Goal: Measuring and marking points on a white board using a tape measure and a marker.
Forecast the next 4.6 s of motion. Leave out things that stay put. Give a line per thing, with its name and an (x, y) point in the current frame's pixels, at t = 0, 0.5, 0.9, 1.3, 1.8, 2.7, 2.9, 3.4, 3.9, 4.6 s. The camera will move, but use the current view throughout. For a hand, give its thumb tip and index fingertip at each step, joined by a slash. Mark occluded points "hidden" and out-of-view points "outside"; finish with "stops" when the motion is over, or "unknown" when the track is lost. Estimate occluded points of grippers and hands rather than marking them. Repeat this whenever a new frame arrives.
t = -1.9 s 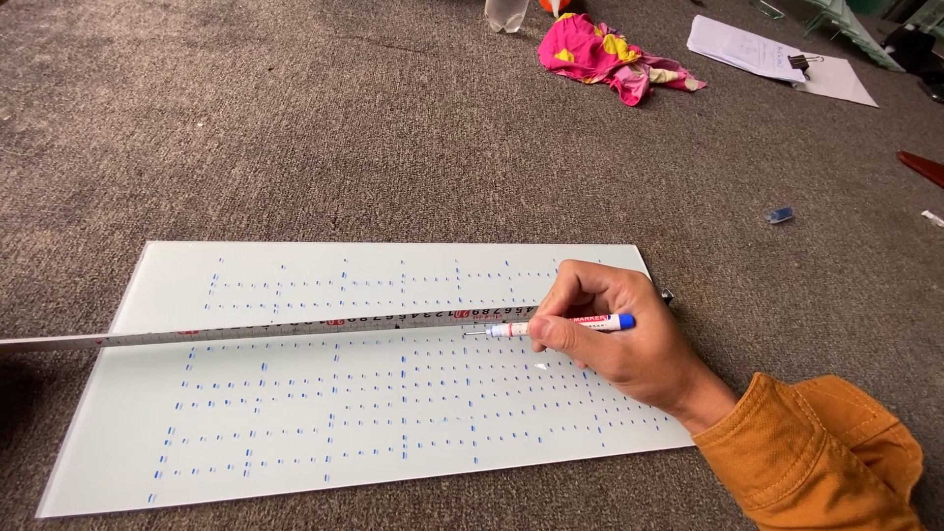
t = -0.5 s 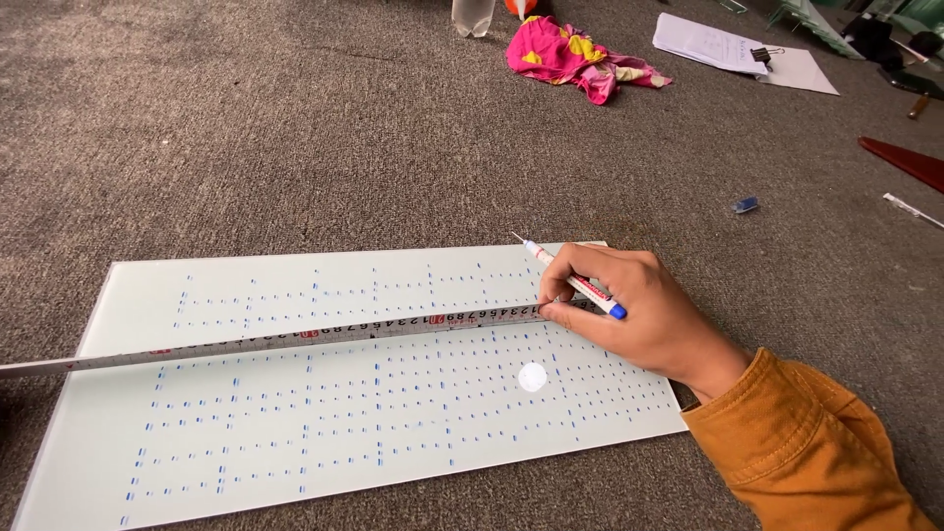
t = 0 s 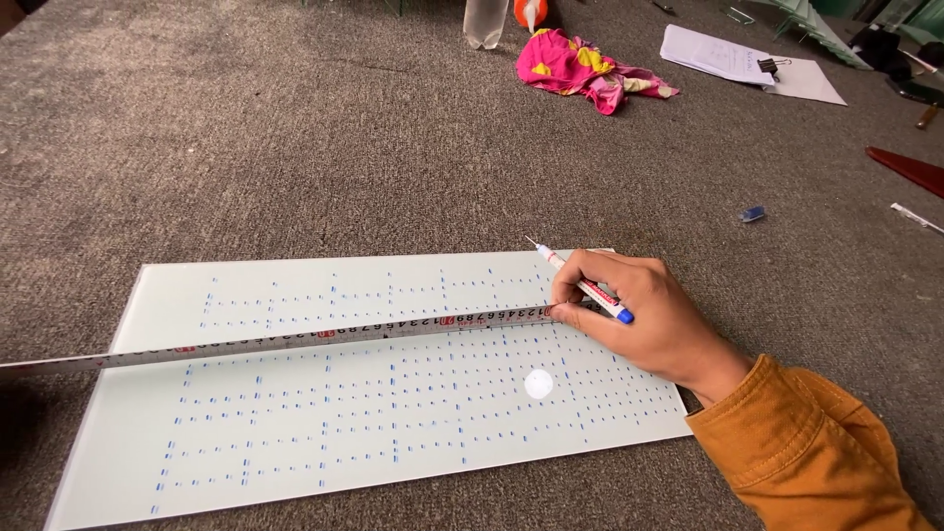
white marker with blue end: (584, 285) (586, 284) (588, 285) (591, 287) (593, 279) (537, 330) (537, 333) (537, 333) (537, 334) (529, 331)
orange and gray tape measure: (325, 338) (308, 334) (296, 334) (413, 325) stops
right hand: (558, 309)/(557, 307) (556, 310)/(566, 309) (559, 312)/(571, 312) (561, 312)/(573, 312) (561, 313)/(564, 293) (507, 337)/(519, 335) (505, 340)/(519, 337) (507, 343)/(520, 339) (507, 344)/(520, 341) (499, 340)/(514, 338)

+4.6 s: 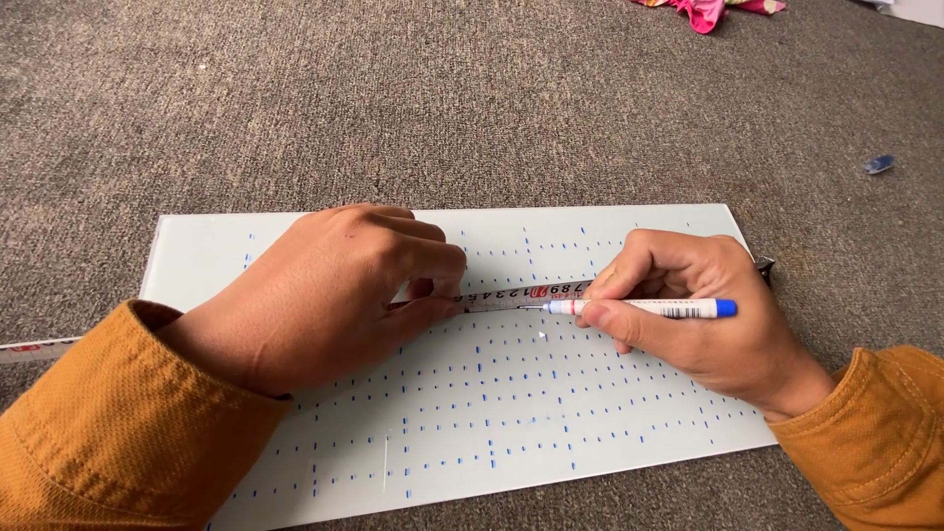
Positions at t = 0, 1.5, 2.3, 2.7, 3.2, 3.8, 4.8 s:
white marker with blue end: (631, 308) (631, 304) (608, 309) (606, 308) (607, 309) (593, 309) (590, 308)
right hand: (590, 317)/(609, 316) (588, 312)/(608, 311) (580, 319)/(586, 317) (578, 319)/(585, 316) (581, 317)/(587, 317) (568, 319)/(572, 318) (568, 316)/(573, 313)

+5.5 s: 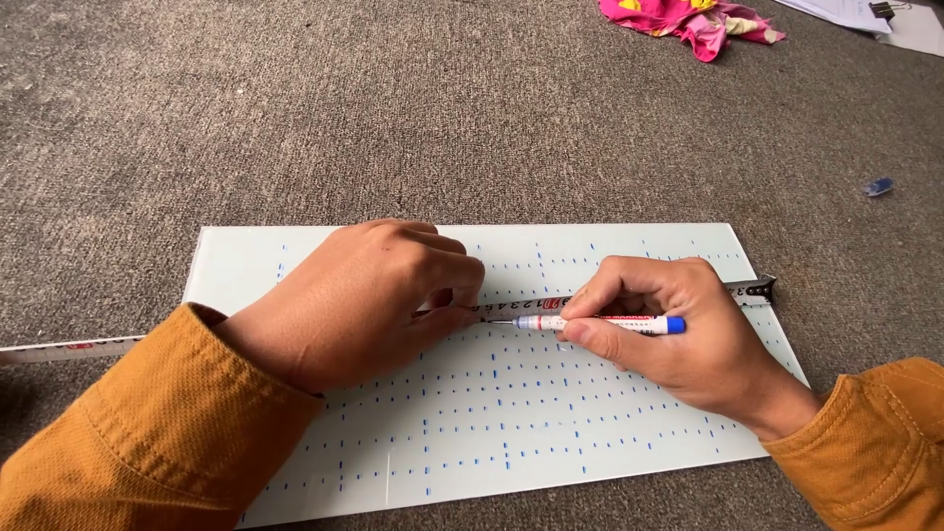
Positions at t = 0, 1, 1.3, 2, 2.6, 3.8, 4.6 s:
white marker with blue end: (590, 323) (579, 323) (580, 323) (576, 323) (566, 322) (565, 321) (551, 321)
orange and gray tape measure: (497, 310) (488, 308) (483, 309) (481, 309) (476, 310) (475, 309) (463, 309)
left hand: (464, 310)/(446, 321) (447, 307)/(431, 321) (453, 310)/(431, 324) (448, 308)/(432, 323) (444, 307)/(431, 319) (438, 307)/(433, 318) (433, 310)/(445, 314)
right hand: (565, 333)/(572, 332) (555, 331)/(561, 329) (554, 331)/(561, 328) (554, 330)/(557, 330) (544, 330)/(549, 327) (546, 328)/(550, 326) (528, 329)/(533, 328)

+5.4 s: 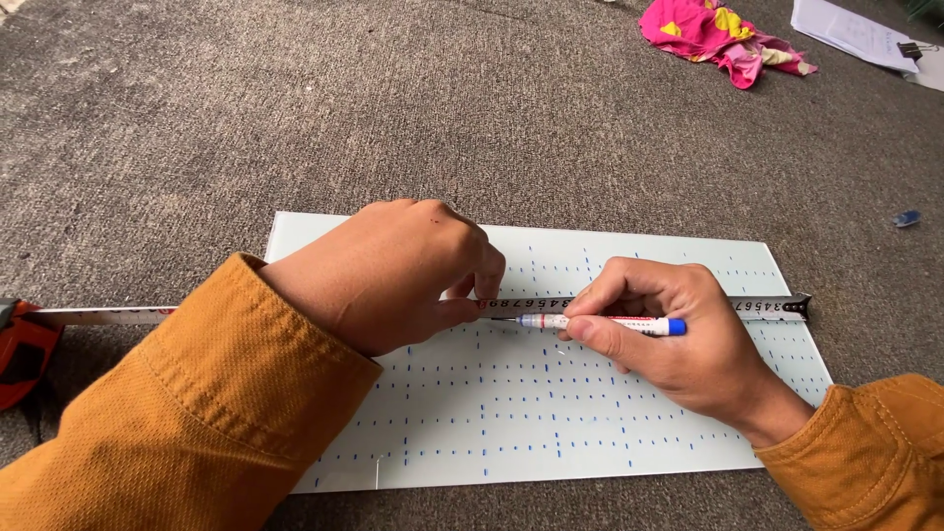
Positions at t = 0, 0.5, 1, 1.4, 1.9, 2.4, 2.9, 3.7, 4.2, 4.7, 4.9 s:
white marker with blue end: (592, 323) (589, 324) (589, 324) (588, 321) (577, 322) (577, 321) (565, 317) (566, 321) (567, 319) (556, 316) (554, 317)
orange and gray tape measure: (509, 305) (507, 307) (507, 307) (500, 304) (500, 305) (499, 304) (479, 303) stops
left hand: (470, 301)/(477, 311) (470, 300)/(475, 311) (470, 301)/(477, 310) (460, 301)/(472, 311) (463, 300)/(470, 309) (462, 299)/(471, 311) (442, 291)/(450, 311) stops
right hand: (569, 328)/(575, 330) (567, 329)/(573, 330) (565, 328)/(572, 331) (565, 326)/(572, 325) (554, 327)/(561, 328) (553, 328)/(560, 328) (542, 321)/(548, 323) (541, 325)/(548, 328) (543, 324)/(550, 324) (530, 322)/(540, 325) (532, 322)/(539, 325)

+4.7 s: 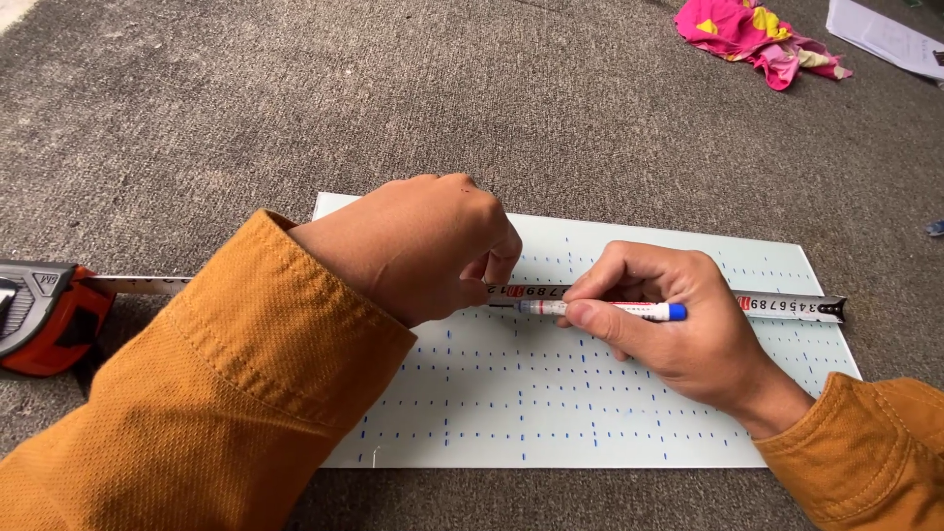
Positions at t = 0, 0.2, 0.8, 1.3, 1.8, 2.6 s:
left hand: (478, 276)/(484, 300) (476, 272)/(486, 297) (476, 270)/(487, 300) (462, 280)/(475, 296) (460, 278)/(475, 297) (457, 273)/(473, 296)

